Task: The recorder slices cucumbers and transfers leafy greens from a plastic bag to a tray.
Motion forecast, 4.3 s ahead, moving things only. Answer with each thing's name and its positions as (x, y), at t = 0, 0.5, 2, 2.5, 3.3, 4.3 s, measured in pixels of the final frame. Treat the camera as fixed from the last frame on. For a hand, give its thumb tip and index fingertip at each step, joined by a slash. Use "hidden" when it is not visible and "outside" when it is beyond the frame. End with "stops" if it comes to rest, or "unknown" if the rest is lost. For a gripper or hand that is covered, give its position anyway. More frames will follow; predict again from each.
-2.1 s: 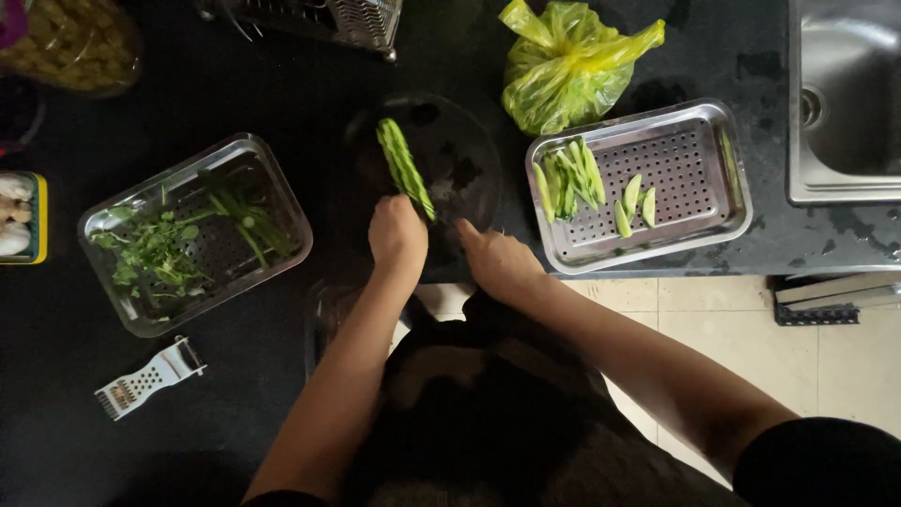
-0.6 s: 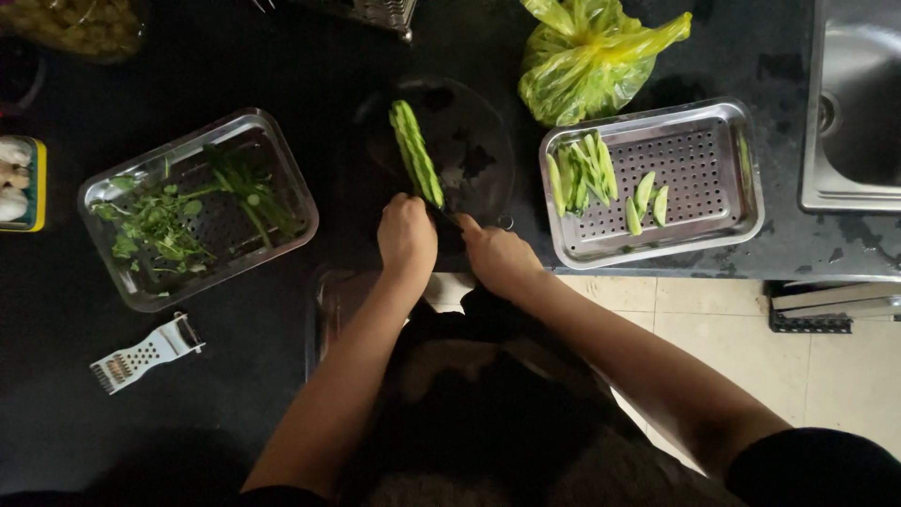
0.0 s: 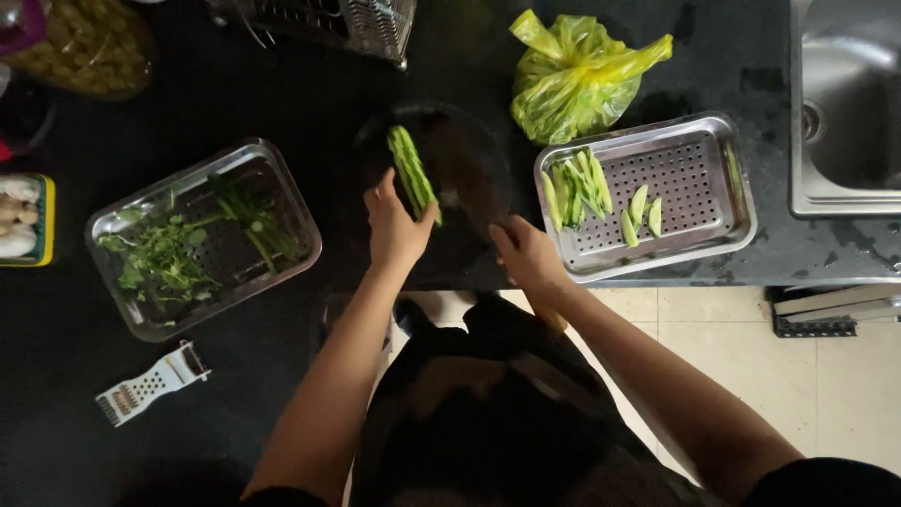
cleaver with wooden handle: (481, 228) (486, 242) (625, 254) (635, 245) (649, 251) (668, 248)
large bunch of cucumber slices: (414, 172) (407, 160) (577, 199) (577, 207) (578, 213) (564, 209)
left hand: (430, 200)/(389, 171) (433, 194)/(389, 167) (575, 251)/(585, 201) (549, 234)/(573, 210) (573, 162)/(589, 152) (592, 257)/(593, 236)
right hand: (494, 231)/(504, 249) (496, 251)/(497, 266) (625, 287)/(627, 307) (635, 281)/(633, 300) (647, 285)/(641, 303) (658, 282)/(650, 299)

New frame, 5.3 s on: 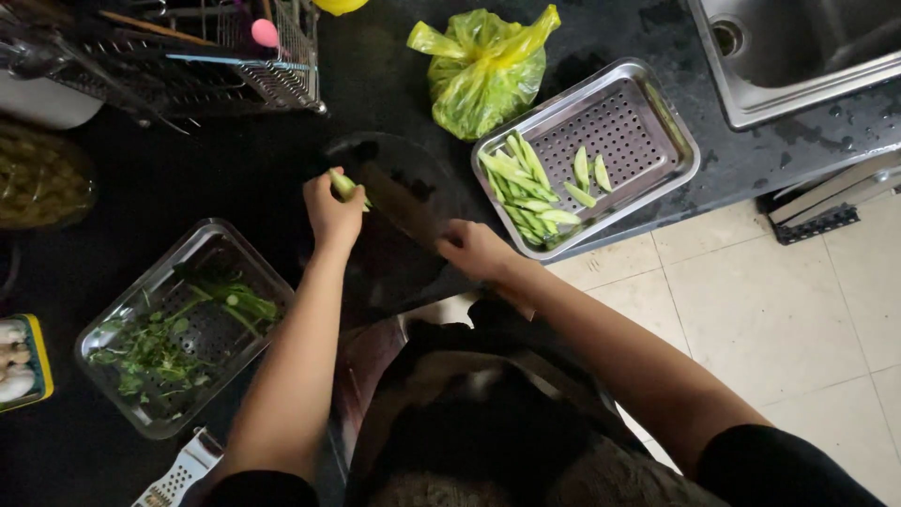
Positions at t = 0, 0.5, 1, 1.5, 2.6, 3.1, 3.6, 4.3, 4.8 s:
cleaver with wooden handle: (422, 225) (531, 222) (610, 240) (609, 238) (702, 194) (708, 187) (707, 180) (689, 171) (484, 169)
small bunch of cucumber slices: (346, 187) (462, 183) (554, 205) hidden hidden hidden hidden hidden hidden
three cucumber slices: (588, 176) (588, 176) (588, 176) (588, 176) hidden (585, 204) (615, 184) (586, 210) hidden
left hand: (359, 190)/(339, 172) (482, 196)/(462, 166) (568, 225)/(546, 183) (556, 225)/(563, 211) (589, 207)/(611, 189) (573, 195)/(577, 191) (601, 173)/(606, 176) (561, 204)/(578, 213) (449, 236)/(451, 226)
right hand: (439, 247)/(451, 246) (559, 270)/(562, 264) (617, 277)/(629, 279) (620, 277)/(629, 275) (690, 233)/(689, 248) (698, 231)/(691, 244) (700, 222)/(695, 237) (685, 212)/(682, 223) (526, 244)/(515, 194)

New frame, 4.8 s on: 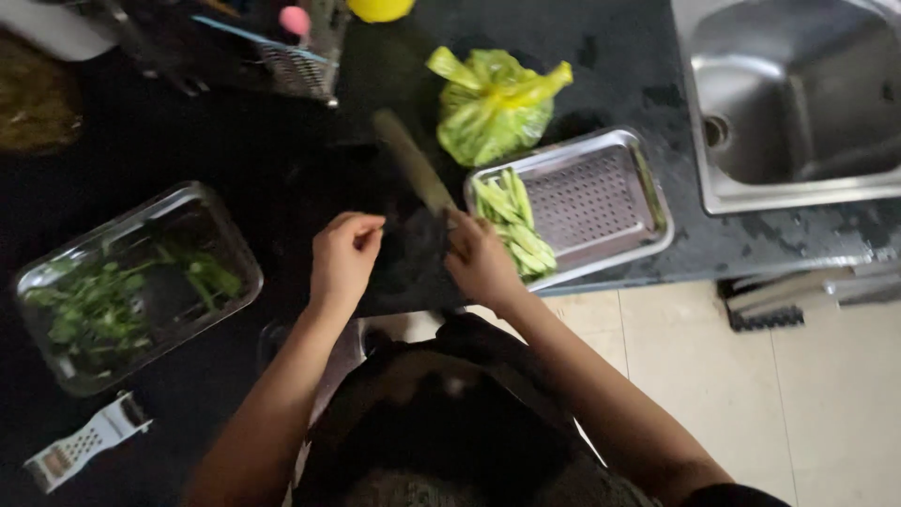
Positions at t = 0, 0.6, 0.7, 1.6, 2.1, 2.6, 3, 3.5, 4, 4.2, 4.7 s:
cleaver with wooden handle: (425, 177) (364, 177) (361, 182) (361, 210) stops
yellow plastic bag: (494, 108) (494, 108) (494, 108) (488, 103) (581, 29) (590, 290) (558, 384) (639, 362) (874, 276) (867, 245) (845, 237)
left hand: (377, 232)/(381, 223) (135, 253)/(118, 252) (146, 266)/(137, 249) (383, 252)/(382, 222) (507, 202)/(495, 163) (512, 260)/(525, 242) (519, 353)/(505, 318) (533, 346)/(526, 301) (716, 276)/(708, 244) (732, 199)/(749, 204) (718, 234)/(712, 195)
right hand: (451, 258)/(452, 209) (382, 250)/(384, 213) (375, 252)/(383, 226) (514, 95)/(489, 73) (558, 85)/(557, 76) (636, 201)/(631, 192) (590, 338)/(576, 242) (671, 274)/(639, 267) outside/(879, 203) outside/(863, 212) (856, 225)/(869, 222)

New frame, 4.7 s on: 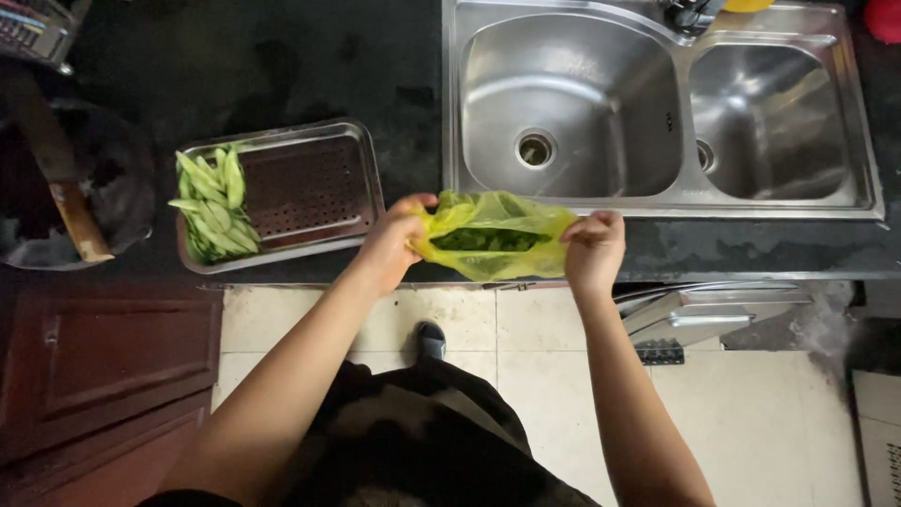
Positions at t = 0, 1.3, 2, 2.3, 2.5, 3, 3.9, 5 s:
yellow plastic bag: (496, 237) (500, 238) (483, 236) (483, 236) (467, 241) (435, 241) (439, 230) (377, 206)
bunch of leafy greens: (487, 239) (491, 238) (481, 233) (483, 234) (476, 233) (454, 237) (453, 201) (234, 183)
left hand: (423, 231)/(431, 192) (440, 254)/(418, 206) (418, 234)/(395, 192) (450, 247)/(443, 188) (437, 256)/(434, 191) (414, 259)/(414, 198) (416, 250)/(407, 194) (240, 222)/(220, 199)
right hand: (578, 234)/(575, 230) (489, 246)/(468, 230) (541, 241)/(502, 215) (542, 232)/(505, 207) (542, 231)/(510, 202) (528, 235)/(495, 212) (514, 188)/(517, 164) (279, 154)/(278, 137)

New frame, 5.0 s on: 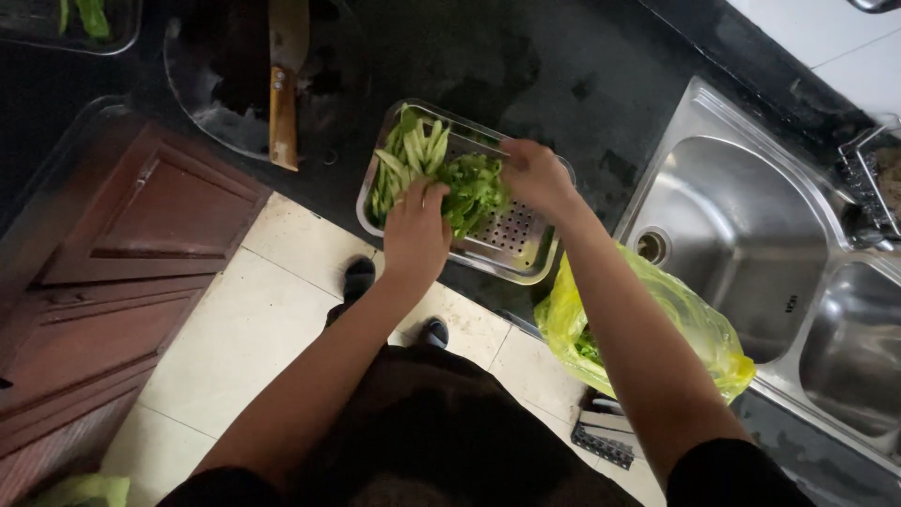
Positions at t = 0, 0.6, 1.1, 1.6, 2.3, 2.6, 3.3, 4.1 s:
bunch of leafy greens: (472, 192) (470, 190) (465, 185) (470, 202) (440, 194) stops
left hand: (441, 218)/(442, 192) (470, 254)/(463, 231) (472, 256)/(469, 219) (434, 197)/(432, 197) (453, 158)/(450, 154) (457, 180)/(470, 163) (431, 210)/(437, 180) (497, 244)/(493, 244)
right hand: (505, 171)/(506, 148) (478, 156)/(484, 134) (476, 200)/(489, 172) (497, 198)/(497, 192) (491, 246)/(487, 236) (580, 279)/(594, 260) (528, 337)/(541, 318) (622, 345)/(632, 349)

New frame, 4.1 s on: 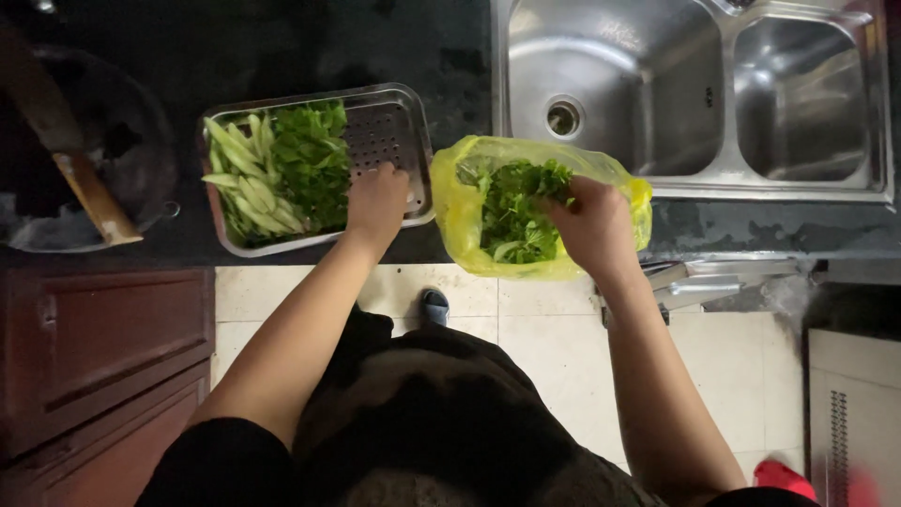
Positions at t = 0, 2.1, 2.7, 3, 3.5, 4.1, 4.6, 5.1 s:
yellow plastic bag: (539, 206) (581, 266) outside outside outside outside outside outside
left hand: (398, 188)/(396, 191) (427, 247)/(419, 251) outside/(207, 362) (228, 463)/(226, 419) outside/(2, 486) outside outside outside
right hand: (544, 209)/(557, 208) (680, 183)/(703, 148) (358, 341)/(336, 327) outside outside outside outside outside

